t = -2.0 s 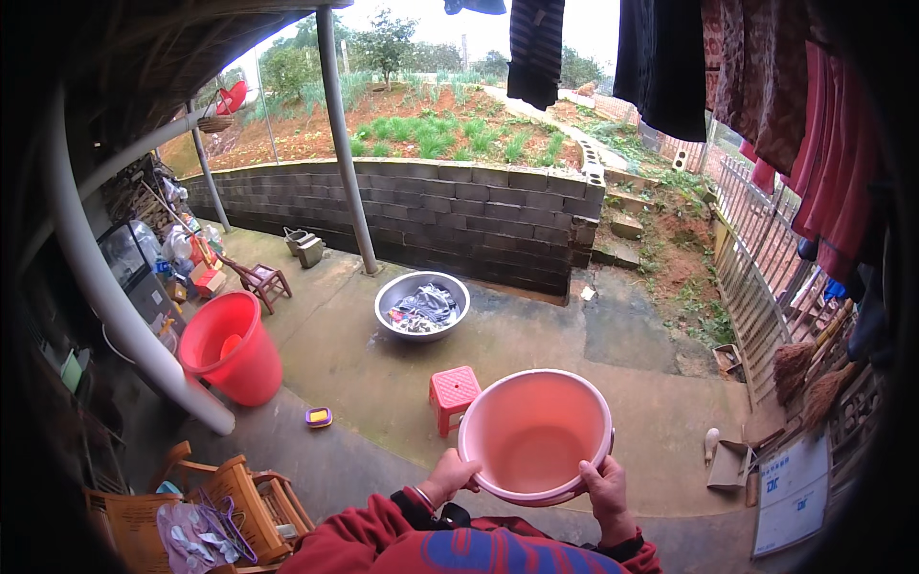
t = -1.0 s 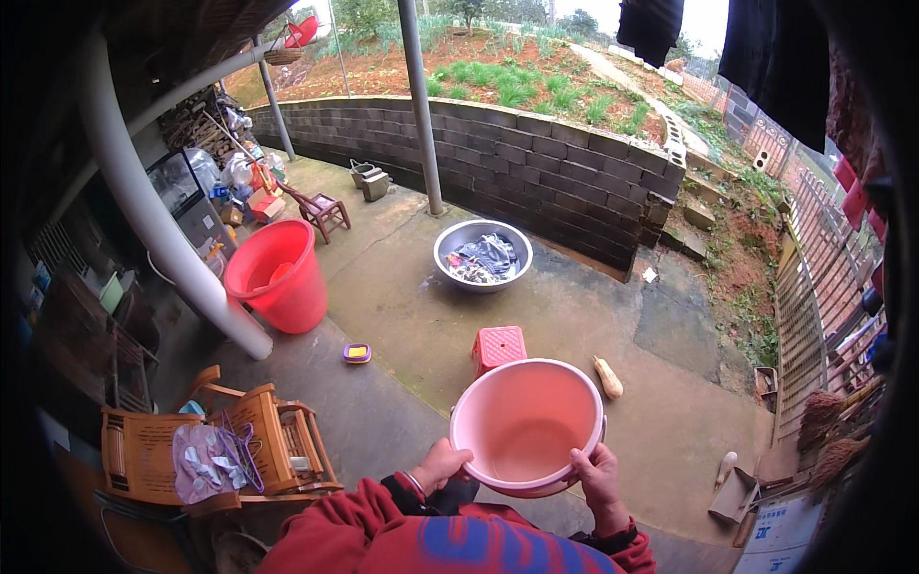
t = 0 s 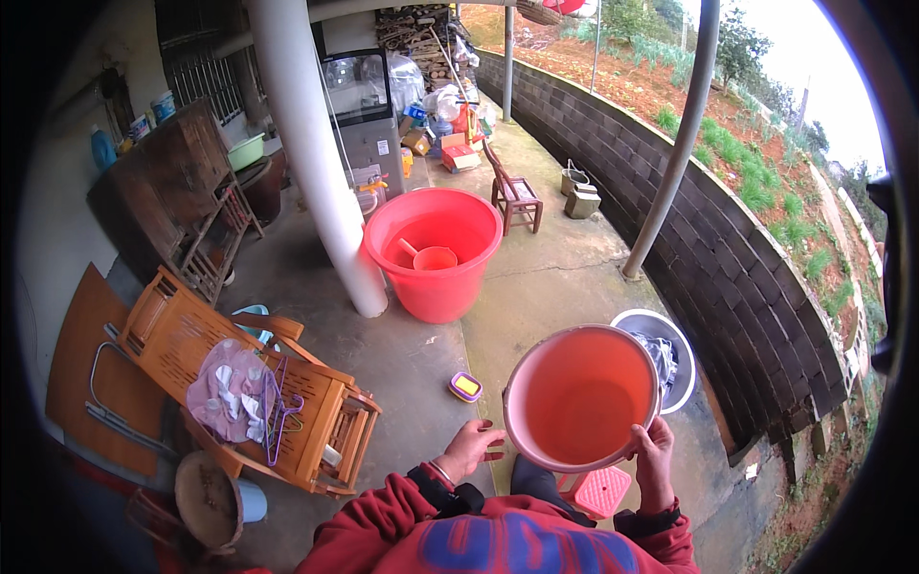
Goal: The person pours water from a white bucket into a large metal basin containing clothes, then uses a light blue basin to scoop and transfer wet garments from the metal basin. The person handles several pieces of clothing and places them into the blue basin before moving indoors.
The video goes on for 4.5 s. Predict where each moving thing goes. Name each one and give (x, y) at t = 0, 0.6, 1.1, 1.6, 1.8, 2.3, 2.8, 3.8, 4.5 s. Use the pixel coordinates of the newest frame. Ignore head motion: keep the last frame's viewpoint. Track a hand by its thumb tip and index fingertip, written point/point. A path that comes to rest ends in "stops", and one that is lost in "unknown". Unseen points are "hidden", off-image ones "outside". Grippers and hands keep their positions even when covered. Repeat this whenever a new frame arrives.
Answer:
pale pink plastic bucket: (582, 399) (535, 233) (462, 200) (431, 230) (429, 228) (445, 245) (446, 250) (518, 205) (606, 317)
left hand: (502, 430)/(495, 423) (527, 272)/(529, 274) (445, 206)/(441, 208) (431, 234)/(428, 233) (437, 236)/(433, 235) (453, 251)/(446, 251) (431, 254)/(427, 255) (494, 197)/(495, 199) (590, 302)/(590, 300)
right hand: (636, 425)/(637, 428) (564, 250)/(566, 254) (552, 248)/(553, 253) (564, 269)/(566, 274) (563, 268)/(564, 273) (566, 267)/(567, 270) (567, 275)/(570, 277) (559, 252)/(557, 258) (589, 391)/(587, 397)

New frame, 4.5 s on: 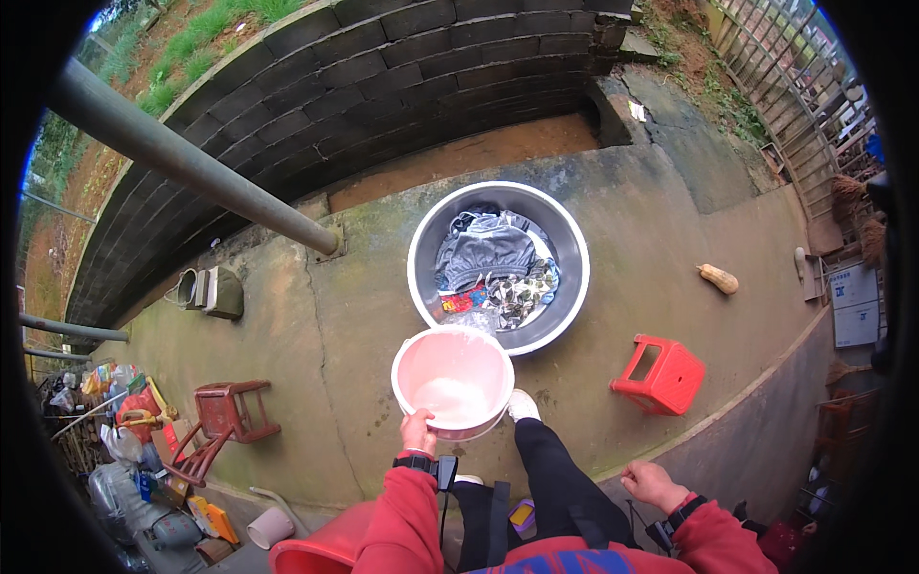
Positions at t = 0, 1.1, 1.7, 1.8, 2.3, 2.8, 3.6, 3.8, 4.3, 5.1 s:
pale pink plastic bucket: (452, 380) (465, 343) (464, 339) (462, 346) (418, 419) (302, 545) outside outside outside outside
left hand: (429, 415)/(420, 405) (456, 339)/(454, 337) (466, 335)/(464, 335) (454, 355)/(453, 356) (370, 448)/(381, 443) outside/(317, 570) outside outside (327, 568)/(333, 554) (357, 527)/(364, 527)
right hand: (623, 481)/(627, 476) (622, 487)/(623, 484) (623, 482)/(624, 480) (623, 478)/(623, 476) (611, 467)/(612, 464) (564, 469)/(565, 461) (549, 498)/(551, 484) (552, 506)/(553, 496) (539, 514)/(543, 502) (601, 485)/(602, 480)

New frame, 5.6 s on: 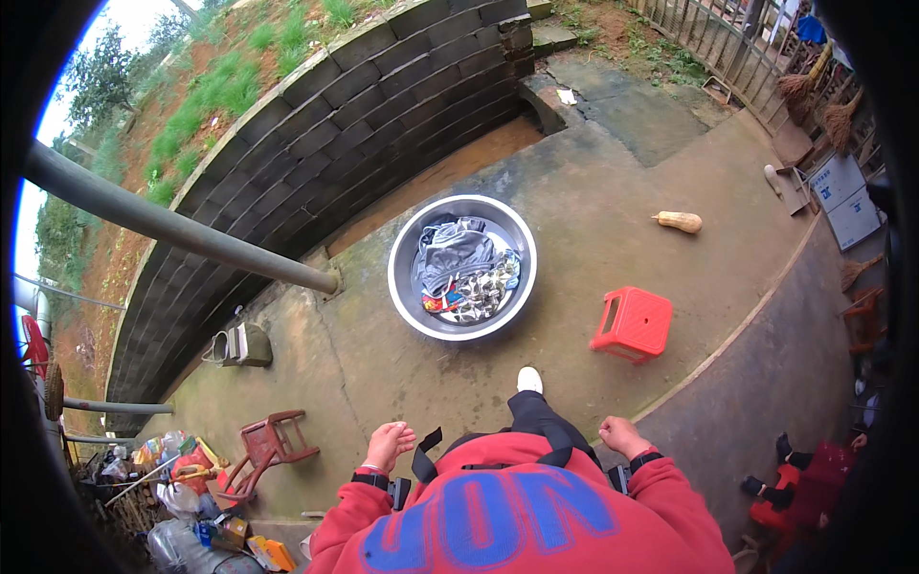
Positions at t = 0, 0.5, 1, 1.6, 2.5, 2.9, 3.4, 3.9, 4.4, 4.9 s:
left hand: (400, 425)/(404, 426) (398, 429)/(400, 432) (356, 355)/(358, 354) (444, 317)/(443, 319) (547, 368)/(544, 364) (616, 386)/(613, 380) outside outside outside outside
right hand: (600, 432)/(603, 430) (593, 426)/(599, 424) (545, 476)/(546, 480) (464, 505)/(458, 505) (498, 519)/(495, 515) (440, 522)/(438, 515) outside outside outside outside

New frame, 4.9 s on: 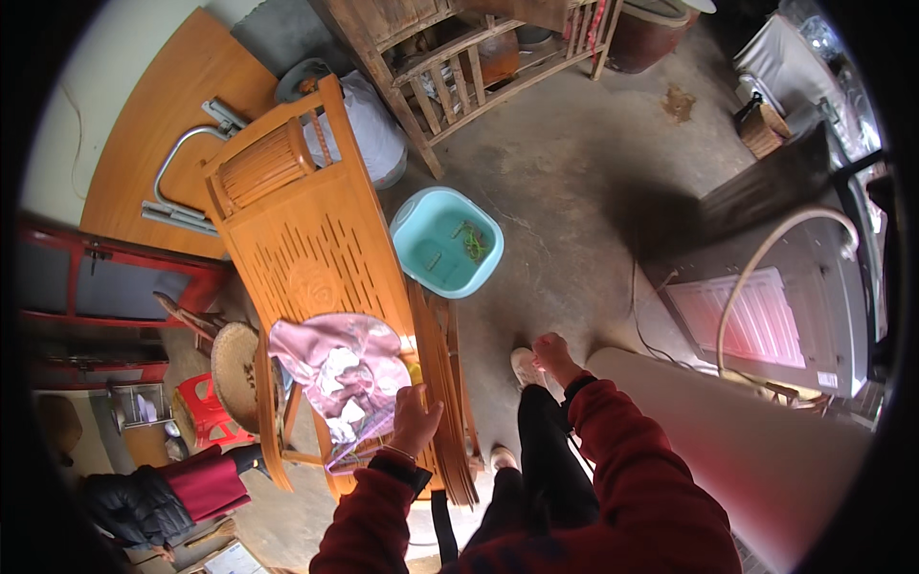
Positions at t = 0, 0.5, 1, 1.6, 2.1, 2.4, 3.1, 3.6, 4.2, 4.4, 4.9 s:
light blue plastic basin: (445, 243) (445, 243) (439, 241) (529, 280) (550, 459) (507, 562) outside outside outside outside outside
bunch of green and pink shoelaces: (472, 241) (472, 241) (474, 234) (526, 282) (627, 379) (541, 471) (545, 427) (576, 565) outside outside outside
left hand: (440, 403)/(422, 387) (456, 371)/(412, 355) (454, 376)/(411, 358) (455, 365)/(412, 348) (400, 439)/(411, 400) outside/(339, 551) outside outside outside outside unknown
right hand: (532, 345)/(532, 347) (500, 294)/(509, 293) (469, 259)/(468, 264) (537, 280)/(534, 280) outside/(632, 570) outside (526, 546)/(576, 518) outside outside outside outside

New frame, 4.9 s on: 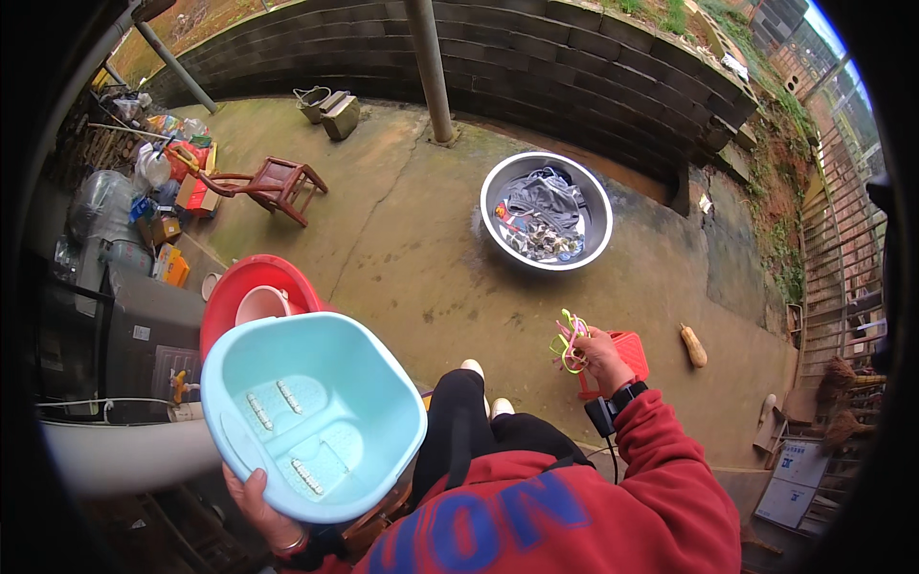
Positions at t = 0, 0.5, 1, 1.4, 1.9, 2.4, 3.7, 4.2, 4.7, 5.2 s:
light blue plastic basin: (313, 415) (360, 214) (379, 191) (401, 213) (363, 225) (359, 226) (402, 203) (477, 193) (491, 177) (477, 169)
bunch of green and pink shoelaces: (570, 340) (529, 227) stops
left hand: (258, 478)/(239, 435) (327, 246)/(324, 224) (377, 210)/(368, 197) (425, 208)/(400, 184) (394, 203)/(370, 180) (384, 201)/(363, 183) (417, 199)/(408, 186) (432, 186)/(426, 183) (453, 166)/(449, 168) (451, 167)/(448, 169)
right hand: (571, 340)/(569, 333) (582, 215)/(582, 218) (566, 218)/(565, 220) (570, 211)/(568, 212) (530, 204)/(526, 203) (530, 210)/(527, 210) (589, 267)/(588, 268) (632, 294)/(631, 296) (652, 302)/(652, 304) (634, 264)/(634, 266)

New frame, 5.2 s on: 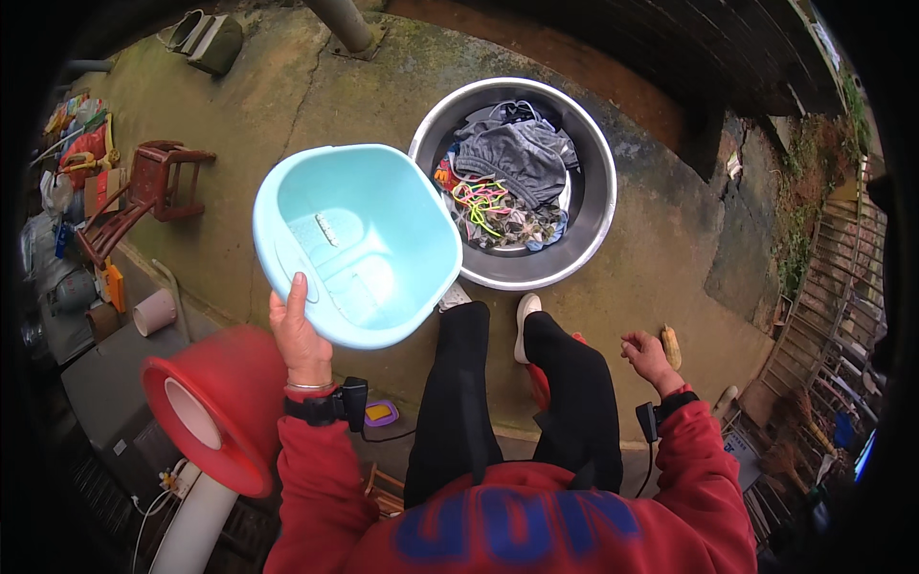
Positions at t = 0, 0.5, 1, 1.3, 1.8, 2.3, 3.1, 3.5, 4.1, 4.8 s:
light blue plastic basin: (358, 244) (398, 239) (423, 230) (417, 223) (395, 195) (439, 298) (528, 328) (514, 281) (417, 215) (397, 203)
red plastic stool: (540, 382) (540, 382) (565, 382) (555, 378) (509, 347) (529, 341) stops
left hand: (297, 279)/(298, 263) (369, 279)/(353, 271) (431, 274)/(405, 260) (417, 266)/(386, 258) (388, 247)/(369, 234) (413, 342)/(397, 328) (463, 422)/(457, 388) (462, 368)/(455, 339) (394, 259)/(379, 241) (387, 266)/(364, 245)
right hand: (625, 347)/(625, 342) (581, 286)/(580, 281) (566, 398)/(562, 388) (557, 407)/(556, 398) (524, 350)/(518, 339) (547, 301)/(544, 291) (599, 302)/(591, 274) (591, 262)/(581, 228) (560, 204)/(564, 200) (516, 182)/(519, 157)

